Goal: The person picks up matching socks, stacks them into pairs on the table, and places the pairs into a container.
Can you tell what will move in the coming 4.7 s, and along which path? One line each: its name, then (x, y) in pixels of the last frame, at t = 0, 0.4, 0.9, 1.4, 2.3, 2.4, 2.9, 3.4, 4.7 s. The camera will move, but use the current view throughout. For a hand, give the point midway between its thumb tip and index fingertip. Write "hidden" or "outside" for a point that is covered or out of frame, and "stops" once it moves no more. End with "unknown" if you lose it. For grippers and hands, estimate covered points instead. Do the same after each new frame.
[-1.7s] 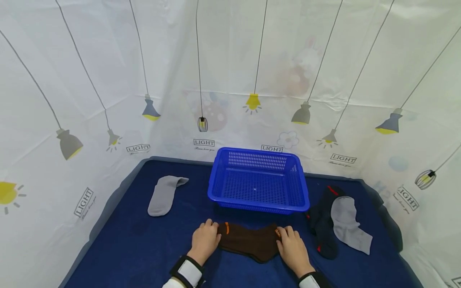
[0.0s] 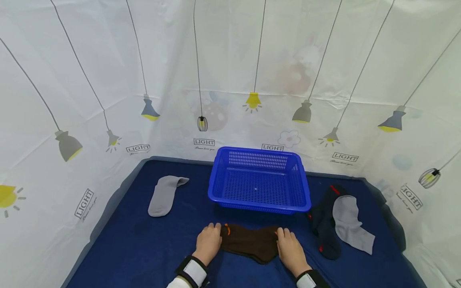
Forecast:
pair of brown socks: (250, 242) (250, 240) (250, 234) (251, 227) (256, 209) (256, 207) (256, 194) (256, 186) (257, 182)
left hand: (221, 229) (220, 227) (220, 223) (220, 215) (223, 196) (223, 194) (224, 182) (227, 173) (236, 167)
right hand: (276, 233) (278, 230) (280, 226) (282, 219) (287, 201) (287, 199) (286, 185) (284, 178) (277, 169)

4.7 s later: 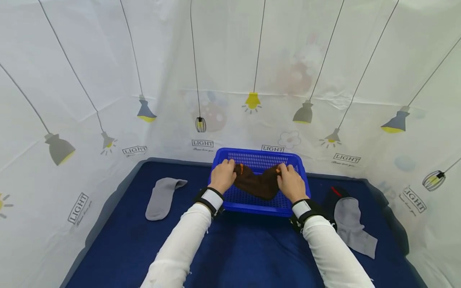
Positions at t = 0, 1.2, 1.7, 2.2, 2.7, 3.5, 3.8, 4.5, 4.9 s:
left hand: (235, 169) (238, 168) (237, 170) (234, 178) (236, 179) (215, 218) (200, 225) (178, 195) (179, 188)
right hand: (277, 171) (273, 174) (272, 177) (276, 184) (274, 184) (268, 227) (266, 247) (262, 255) (262, 256)

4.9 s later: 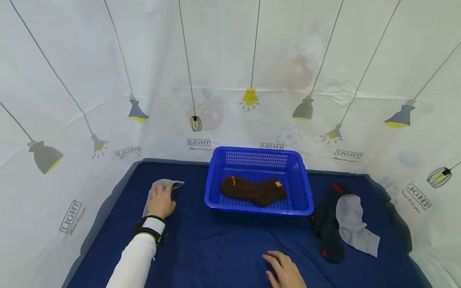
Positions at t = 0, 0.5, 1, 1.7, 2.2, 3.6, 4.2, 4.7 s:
light gray sock: (158, 191) (162, 189) (164, 188) (167, 190) (167, 196) (204, 235) (246, 244) (255, 252)
left hand: (176, 190) (173, 191) (173, 195) (166, 190) (169, 191) (204, 232) (241, 237) (248, 245)
right hand: (263, 259) (265, 260) (263, 263) (261, 263) (264, 260) (270, 253) (274, 253) (277, 254)

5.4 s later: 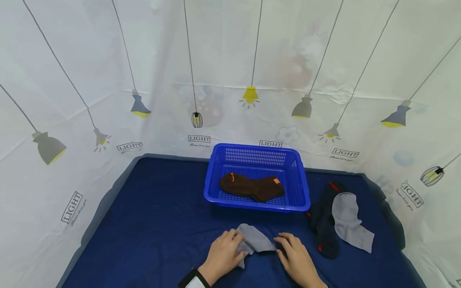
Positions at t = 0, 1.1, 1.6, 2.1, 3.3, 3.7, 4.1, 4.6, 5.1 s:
light gray sock: (250, 241) (245, 242) (251, 241) (256, 242) (258, 242) (258, 242) (255, 240) (254, 247) (256, 257)
left hand: (244, 242) (230, 253) (229, 242) (233, 240) (239, 244) (235, 240) (228, 236) (222, 242) (222, 249)
right hand: (273, 240) (262, 240) (271, 239) (275, 245) (277, 245) (278, 243) (279, 240) (278, 244) (279, 252)

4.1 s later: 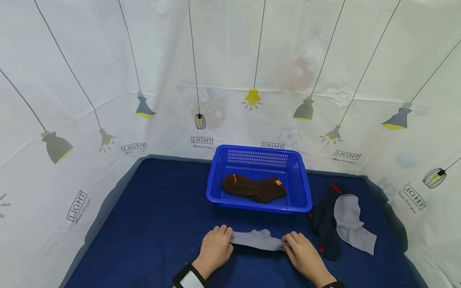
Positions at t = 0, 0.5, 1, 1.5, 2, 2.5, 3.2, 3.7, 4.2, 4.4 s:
light gray sock: (257, 240) (256, 248) (257, 257) (255, 247) (254, 242) (253, 241) (251, 242) (253, 249) stops
left hand: (230, 236) (224, 242) (224, 249) (226, 233) (228, 223) (225, 231) (222, 235) (221, 241) (220, 236) (220, 236)
right hand: (281, 240) (279, 245) (281, 252) (279, 237) (278, 229) (279, 239) (278, 244) (282, 246) (283, 243) (284, 242)

